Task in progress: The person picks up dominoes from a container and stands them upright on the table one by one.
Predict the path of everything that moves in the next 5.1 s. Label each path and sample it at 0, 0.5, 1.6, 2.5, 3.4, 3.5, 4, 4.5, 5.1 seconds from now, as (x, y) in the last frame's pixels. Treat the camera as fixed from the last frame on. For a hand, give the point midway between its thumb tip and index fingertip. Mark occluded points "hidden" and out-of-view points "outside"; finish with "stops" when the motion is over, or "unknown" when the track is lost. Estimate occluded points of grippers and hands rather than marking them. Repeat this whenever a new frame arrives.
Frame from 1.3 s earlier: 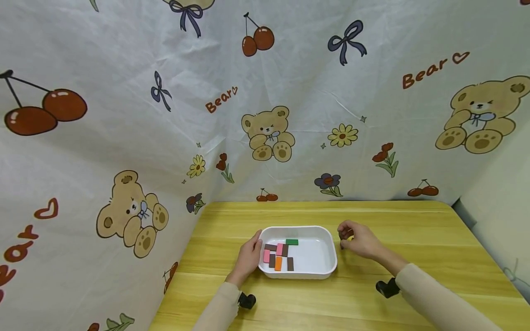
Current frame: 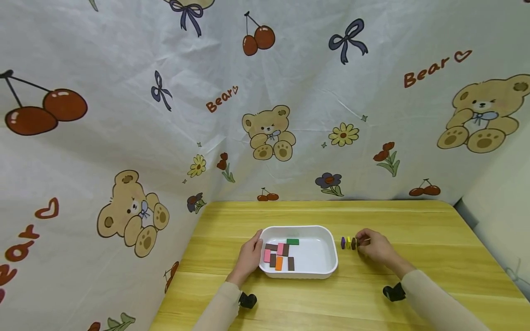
right hand: (363, 245) (363, 245) (342, 233) (307, 239) (297, 249) stops

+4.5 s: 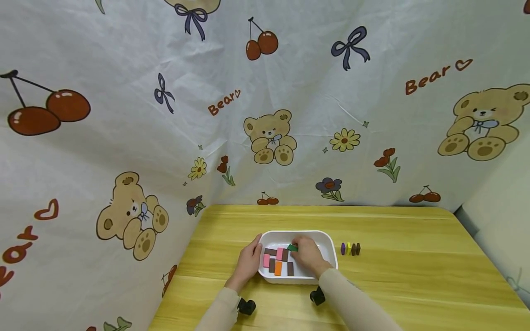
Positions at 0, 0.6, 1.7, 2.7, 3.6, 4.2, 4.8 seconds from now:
green domino: (293, 248) (295, 248) (302, 245) (325, 244) (345, 244) (359, 243) (367, 244)
right hand: (295, 251) (297, 252) (304, 249) (326, 248) (347, 248) (361, 247) (368, 247)

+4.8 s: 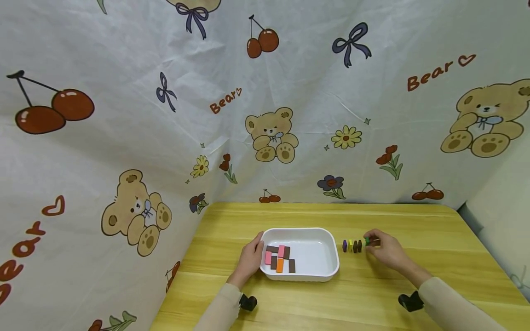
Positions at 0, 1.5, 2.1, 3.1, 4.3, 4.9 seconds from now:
right hand: (370, 244) (369, 247) (373, 246) (339, 245) (306, 253) (298, 256)

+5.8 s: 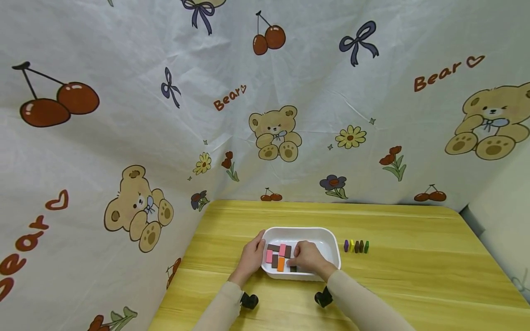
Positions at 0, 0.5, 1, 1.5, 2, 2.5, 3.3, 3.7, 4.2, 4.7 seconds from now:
brown domino: (293, 266) (294, 261) (296, 260) (298, 255) (304, 251) (312, 247) (332, 248) (343, 246) (359, 246) (373, 249)
right hand: (295, 263) (298, 265) (301, 265) (303, 261) (308, 257) (313, 254) (330, 253) (341, 252) (355, 251) (371, 254)

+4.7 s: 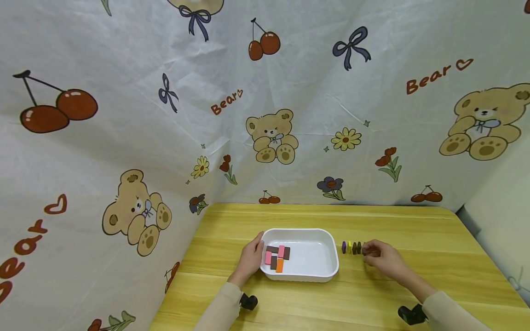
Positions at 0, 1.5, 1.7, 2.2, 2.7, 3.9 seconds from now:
right hand: (367, 254) (375, 249) (376, 248) (375, 246) (359, 247) (310, 247)

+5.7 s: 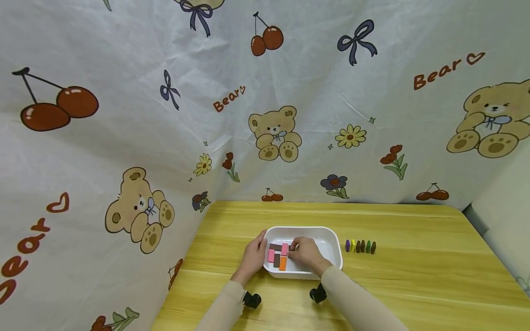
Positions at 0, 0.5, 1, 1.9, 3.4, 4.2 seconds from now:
brown domino: (291, 248) (291, 248) (292, 248) (294, 246) (313, 243) (334, 240)
right hand: (294, 255) (295, 255) (296, 250) (298, 250) (313, 248) (333, 246)

